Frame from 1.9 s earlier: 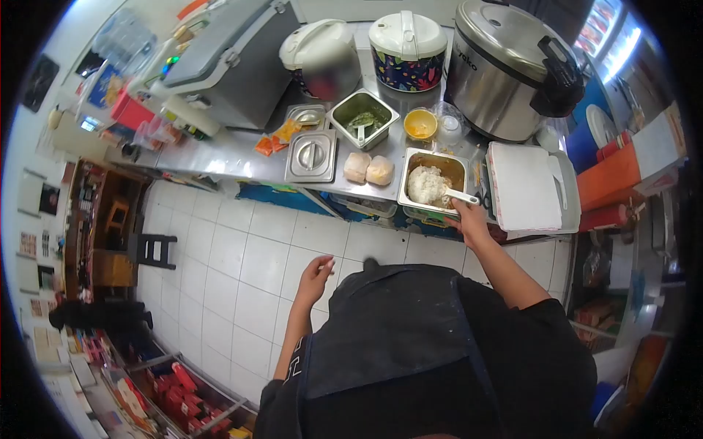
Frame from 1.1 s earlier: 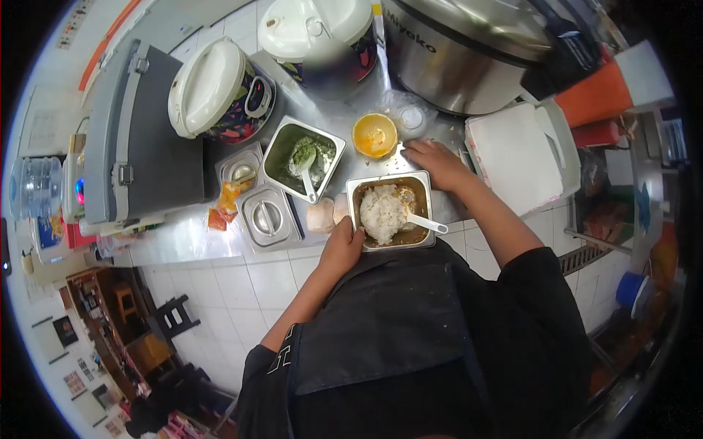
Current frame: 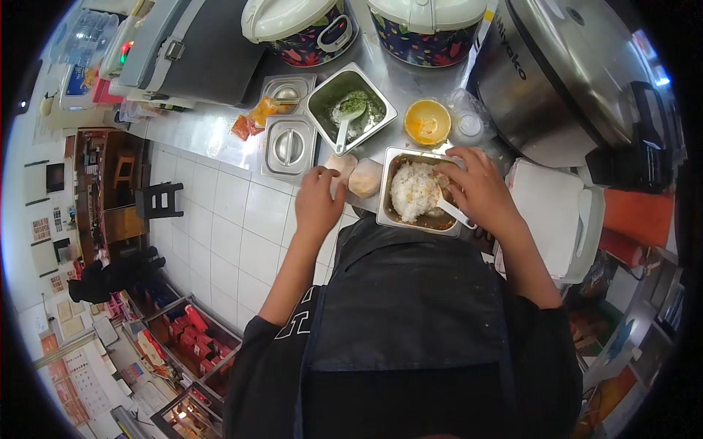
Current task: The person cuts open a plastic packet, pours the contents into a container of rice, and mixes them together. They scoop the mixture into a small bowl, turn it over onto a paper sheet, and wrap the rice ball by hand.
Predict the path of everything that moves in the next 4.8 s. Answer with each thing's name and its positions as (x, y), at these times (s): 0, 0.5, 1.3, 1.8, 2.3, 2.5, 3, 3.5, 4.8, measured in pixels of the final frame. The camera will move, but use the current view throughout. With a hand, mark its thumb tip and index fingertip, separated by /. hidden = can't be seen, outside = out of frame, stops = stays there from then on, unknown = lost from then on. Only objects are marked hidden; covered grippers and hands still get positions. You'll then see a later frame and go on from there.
plastic packets of orange sauce: (244, 127) (244, 127) (245, 124) (232, 129) (252, 143) (248, 141) (248, 141) (247, 146) (445, 238)
left hand: (343, 182)/(335, 175) (343, 179)/(335, 170) (255, 124)/(234, 126) (225, 130)/(222, 130) (240, 141)/(237, 137) (234, 133)/(234, 135) (230, 133)/(243, 128) (238, 145)/(243, 140) (427, 217)/(446, 195)
right hand: (451, 184)/(447, 173) (444, 194)/(430, 176) (461, 194)/(454, 179) (387, 168)/(381, 153) (254, 139)/(262, 130) (253, 133)/(262, 119) (247, 129)/(254, 127) (254, 146)/(263, 129) (472, 231)/(467, 236)

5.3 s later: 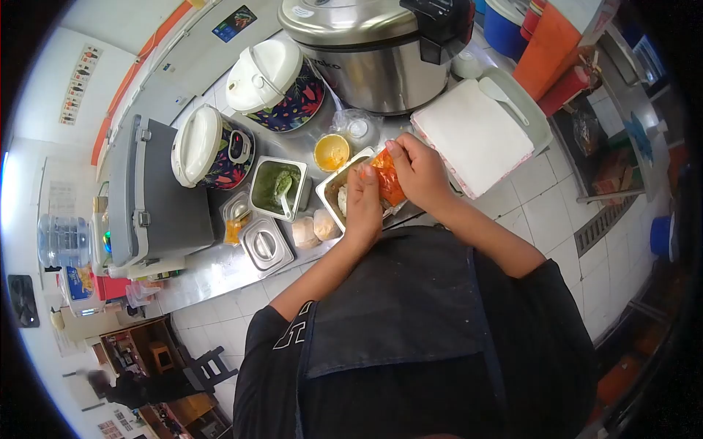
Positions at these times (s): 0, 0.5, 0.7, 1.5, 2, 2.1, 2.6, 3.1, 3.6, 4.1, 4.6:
plastic packets of orange sauce: (388, 178) (341, 182) (341, 183) (351, 172) (354, 166) (358, 163) (356, 168) (347, 168) (360, 169) (391, 164) (432, 151)
black-handled scissors: hidden (431, 176) (429, 176) (444, 185) (423, 206) (405, 207) (397, 199) (401, 206) (406, 207) (420, 197) (453, 166)
left hand: (366, 168)/(378, 164) (318, 166)/(343, 169) (317, 166)/(340, 166) (317, 164)/(347, 158) (319, 155)/(350, 151) (320, 152)/(355, 150) (321, 155)/(360, 157) (312, 162)/(337, 157) (330, 154)/(349, 154) (364, 144)/(376, 150) (409, 134)/(417, 136)
right hand: (390, 143)/(397, 151) (435, 187)/(443, 187) (432, 186)/(443, 186) (437, 195)/(445, 207) (407, 228)/(433, 218) (391, 238)/(424, 221) (386, 230)/(420, 216) (390, 234)/(427, 220) (393, 233)/(434, 227) (406, 222)/(448, 223) (442, 189)/(482, 193)

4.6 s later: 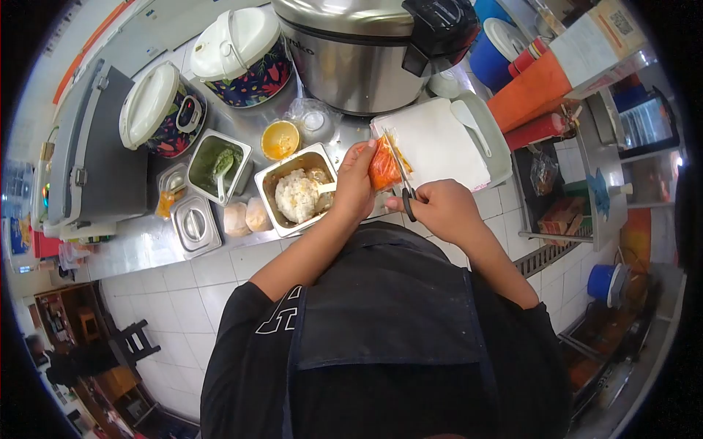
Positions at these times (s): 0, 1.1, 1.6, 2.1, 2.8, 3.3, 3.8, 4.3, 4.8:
plastic packets of orange sauce: (387, 164) (292, 182) (287, 188) (292, 190) (292, 190) stops
black-handled scissors: (405, 184) (370, 184) hidden hidden hidden (363, 189) stops
left hand: (367, 141)/(374, 145) (271, 171)/(284, 164) (266, 179)/(272, 178) (272, 185)/(278, 180) (265, 195)/(268, 182) (268, 191)/(268, 185) (265, 184)/(262, 183) stops
right hand: (389, 207)/(430, 218) (382, 191)/(392, 187) (312, 176)/(315, 167) (283, 182)/(280, 178) (290, 181)/(274, 178) (278, 191)/(272, 187) (277, 186)/(267, 184) (290, 176)/(280, 177) (289, 179)/(282, 172)

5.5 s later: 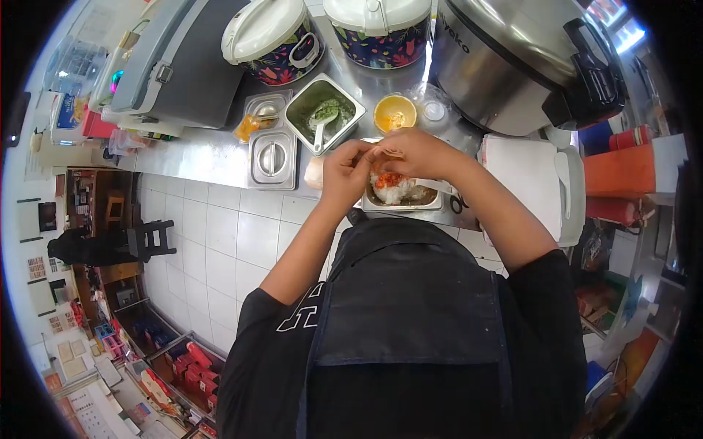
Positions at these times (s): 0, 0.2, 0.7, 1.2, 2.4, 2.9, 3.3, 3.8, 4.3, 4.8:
white plastic rice paddle: (431, 184) (431, 184) (431, 184) (431, 184) (411, 176) (392, 176) (392, 170) (375, 188) (407, 172) (401, 190)
plastic packets of orange sauce: (382, 168) (383, 167) (389, 168) (387, 170) (470, 162) stops
left hand: (376, 151)/(377, 151) (377, 150)/(377, 151) (381, 152)/(379, 154) (380, 158)/(378, 160) (363, 178)/(360, 184) (365, 170)/(358, 181) (364, 170)/(354, 182) (367, 170)/(365, 171) (372, 174)/(376, 171) (375, 179)/(384, 172)
right hand: (383, 168)/(383, 160) (393, 166)/(390, 158) (408, 158)/(399, 152) (406, 166)/(398, 151) (415, 181)/(425, 180) (417, 197)/(416, 193) (416, 191)/(420, 192) (394, 215)/(396, 207) (426, 195)/(431, 199) (411, 207)/(420, 211)

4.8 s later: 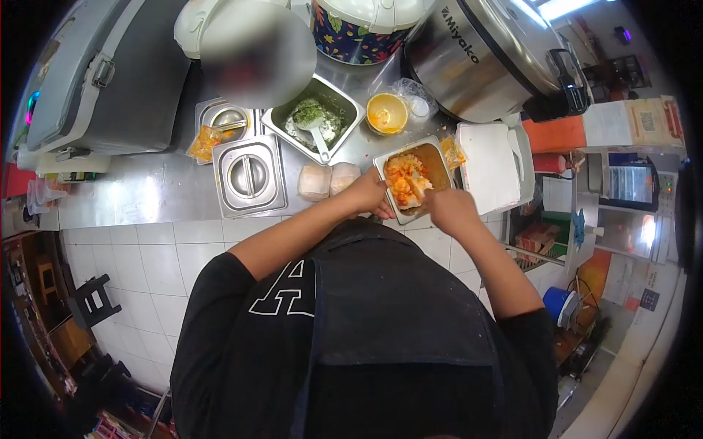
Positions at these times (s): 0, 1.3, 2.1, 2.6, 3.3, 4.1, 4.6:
steel pan of rice: (414, 179) (418, 177) (427, 178) (425, 174) (432, 170) (424, 183) (427, 175)
white plastic rice paddle: (418, 188) (420, 193) (430, 176) (433, 183) (449, 170) (421, 187) (437, 182)
left hand: (389, 181)/(388, 172) (391, 182)/(390, 183) (398, 198)/(401, 205) (396, 193)/(399, 199) (413, 169)/(415, 188) (397, 164)/(392, 165) (399, 181)/(395, 176)
right hand: (429, 202)/(434, 203) (434, 202)/(440, 207) (441, 194)/(441, 193) (450, 197)/(455, 201) (469, 183)/(469, 188) (432, 201)/(441, 206) (447, 194)/(451, 196)

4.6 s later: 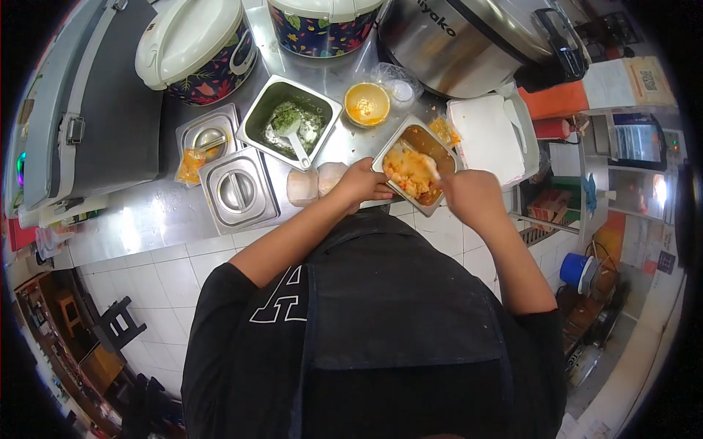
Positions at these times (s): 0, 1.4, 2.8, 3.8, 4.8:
white plastic rice paddle: (428, 170) (446, 155) (433, 183) (437, 156) (432, 173)
left hand: (387, 174)/(384, 169) (398, 169)/(397, 172) (406, 186)/(406, 183) (399, 166)/(398, 173) (397, 174)/(396, 176)
right hand: (439, 184)/(445, 185) (460, 179)/(464, 184) (439, 187)/(442, 192) (449, 175)/(452, 171) (442, 186)/(451, 189)

